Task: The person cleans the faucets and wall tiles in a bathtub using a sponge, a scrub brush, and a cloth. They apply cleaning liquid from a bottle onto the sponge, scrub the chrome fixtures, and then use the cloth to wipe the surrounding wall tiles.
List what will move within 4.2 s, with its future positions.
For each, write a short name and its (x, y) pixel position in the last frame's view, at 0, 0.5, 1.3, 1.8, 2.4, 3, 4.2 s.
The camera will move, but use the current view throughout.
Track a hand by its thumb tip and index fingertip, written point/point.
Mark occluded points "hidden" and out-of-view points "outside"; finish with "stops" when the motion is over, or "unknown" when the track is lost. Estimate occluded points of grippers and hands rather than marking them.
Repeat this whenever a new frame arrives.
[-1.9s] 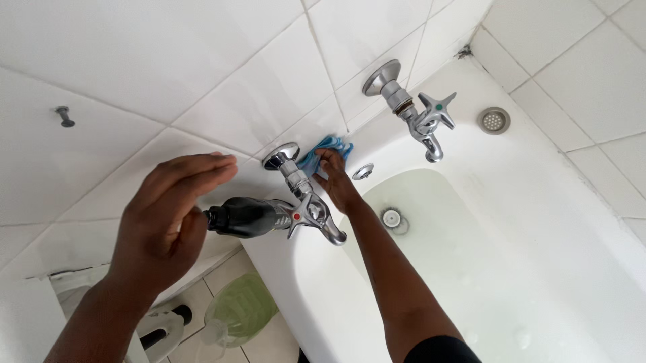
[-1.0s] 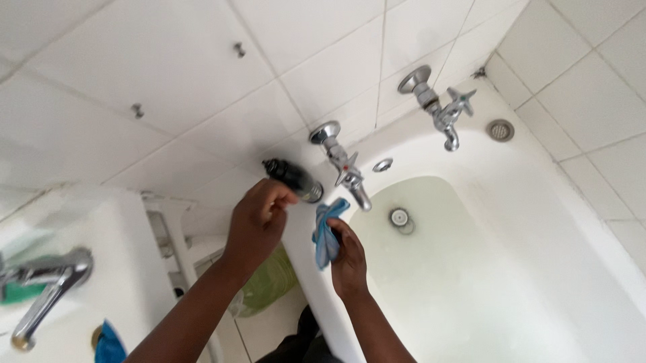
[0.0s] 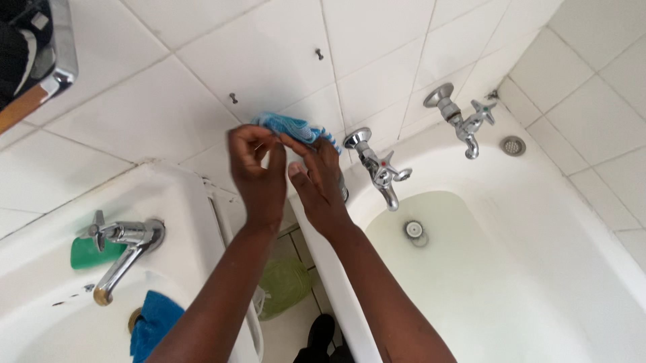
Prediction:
blue and white striped cloth: (296, 131) (278, 109) (258, 36) (321, 140) (294, 191) (310, 110) (375, 258)
black bleach bottle: (341, 190) (341, 190) (323, 173) (353, 195) (347, 197) (338, 180) (332, 171)
left hand: (278, 141)/(265, 132) (323, 138)/(283, 103) (311, 71)/(276, 28) (325, 162)/(335, 140) (294, 208)/(307, 194) (299, 137)/(323, 115) (385, 249)/(387, 245)
right hand: (290, 167)/(286, 138) (332, 153)/(325, 132) (317, 187)/(329, 154) (342, 205)/(361, 179) (338, 204)/(359, 179) (327, 193)/(347, 163) (360, 323)/(373, 302)

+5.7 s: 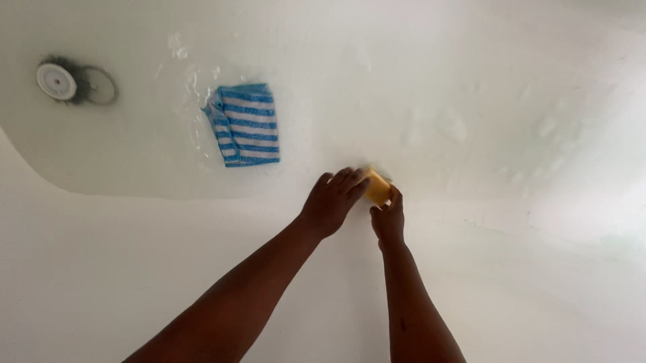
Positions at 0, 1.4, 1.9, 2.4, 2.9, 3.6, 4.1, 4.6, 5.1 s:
black bleach bottle: (16, 126) (16, 126) (18, 124) (156, 152) (296, 213) (295, 213) (237, 181) (85, 198) (26, 160)
yellow and green sponge: (376, 188) (215, 190) (196, 163) (202, 155) (209, 144) (207, 149) (170, 172) (159, 202) (144, 194)
left hand: (347, 195)/(362, 175) (248, 177)/(257, 176) (214, 168)/(227, 167) (215, 172)/(229, 167) (223, 147)/(242, 144) (223, 147)/(243, 147) (192, 173)/(214, 169) (165, 197)/(181, 181) (171, 196)/(181, 186)
right hand: (372, 208)/(387, 186) (172, 191)/(152, 160) (40, 156)/(23, 88) (136, 197)/(137, 133) (275, 225)/(295, 187) (275, 227)/(296, 183) (229, 208)/(238, 161) (98, 203)/(41, 155) (42, 172)/outside

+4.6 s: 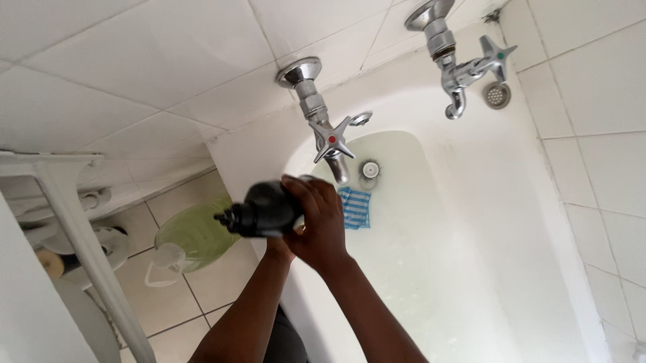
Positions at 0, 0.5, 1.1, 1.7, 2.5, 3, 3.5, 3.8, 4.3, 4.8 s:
black bleach bottle: (271, 209) (236, 145) (236, 137) stops
yellow and green sponge: (300, 228) (290, 215) (309, 160) (353, 195) (315, 167) (332, 93) (333, 76) (308, 122) (338, 175) (351, 186)
left hand: (277, 202)/(293, 195) (281, 204)/(293, 199) (322, 173)/(304, 162) (349, 204)/(360, 194) (323, 162)/(308, 150) (318, 116)/(325, 98) (329, 107)/(342, 80) (313, 159)/(307, 123) (355, 195)/(342, 171) (344, 198)/(357, 184)
right hand: (280, 221)/(284, 179) (248, 166)/(240, 117) (361, 251)/(358, 236) (370, 305)/(367, 291) (377, 305)/(374, 290) (374, 285)/(371, 271) (384, 265)/(382, 252) (379, 266)/(377, 254) (370, 261)/(369, 247) (389, 279)/(389, 266)

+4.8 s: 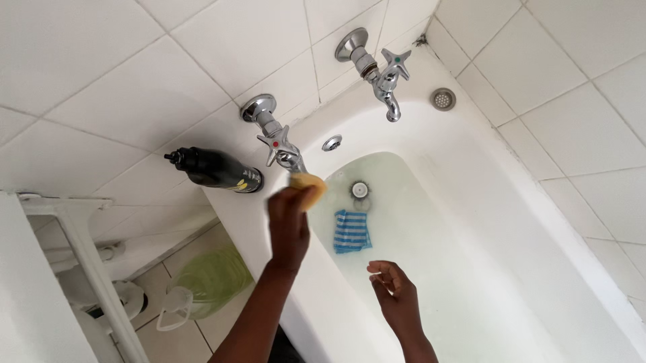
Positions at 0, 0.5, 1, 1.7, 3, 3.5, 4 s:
yellow and green sponge: (309, 189) (305, 129) (351, 181) (383, 55) (414, 49) (396, 92) (400, 99)
left hand: (307, 201)/(312, 185) (298, 143)/(304, 125) (348, 192)/(353, 182) (375, 77)/(384, 59) (405, 68)/(417, 34) (396, 106)/(401, 95) (393, 119)/(400, 104)
right hand: (373, 277)/(371, 266) (377, 282)/(374, 269) (379, 252)/(376, 238) (371, 138)/(392, 91) (395, 141)/(394, 94) (391, 162)/(407, 114) (395, 208)/(402, 184)

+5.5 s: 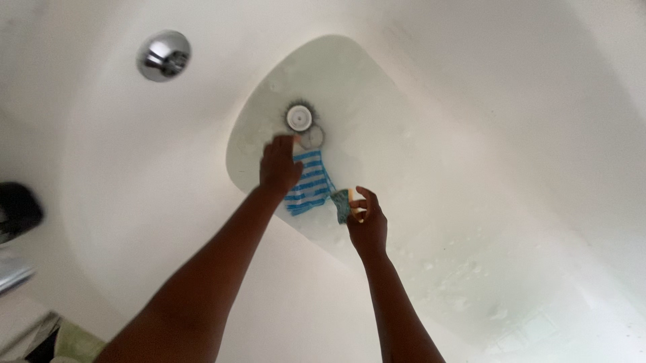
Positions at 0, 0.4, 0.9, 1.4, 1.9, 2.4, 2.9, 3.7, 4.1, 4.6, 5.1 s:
yellow and green sponge: (348, 205) (348, 228) stops
round scrub brush: (299, 117) (282, 116) (300, 237) outside outside hidden hidden hidden hidden outside hidden
left hand: (296, 167)/(294, 142) (294, 129)/(296, 117) (294, 211)/(315, 204) outside/(258, 340) outside unknown
right hand: (348, 212)/(359, 188) (335, 254)/(344, 240) (346, 279)/(349, 256) outside outside outside unknown

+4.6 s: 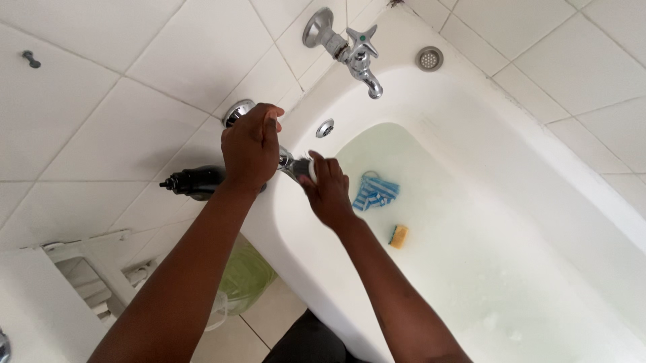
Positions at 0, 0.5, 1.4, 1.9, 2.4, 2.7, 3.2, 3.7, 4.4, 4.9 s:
round scrub brush: (306, 170) (284, 134) (240, 103) (248, 108) (289, 129) (334, 166) (289, 205) (251, 132) (263, 125) (258, 128)
left hand: (270, 111)/(277, 113) (264, 109)/(263, 93) (237, 135)/(219, 105) (235, 136)/(221, 105) (230, 135)/(215, 104) (247, 182)/(250, 170) (278, 212)/(297, 201) (257, 124)/(248, 124) (264, 119)/(254, 134) (262, 125)/(258, 139)
right hand: (299, 176)/(311, 150) (284, 139)/(280, 109) (243, 126)/(223, 89) (250, 126)/(236, 97) (293, 140)/(290, 118) (336, 179)/(351, 164) (300, 232)/(308, 211) (288, 179)/(285, 160) (285, 179)/(284, 163) (288, 178)/(289, 163)

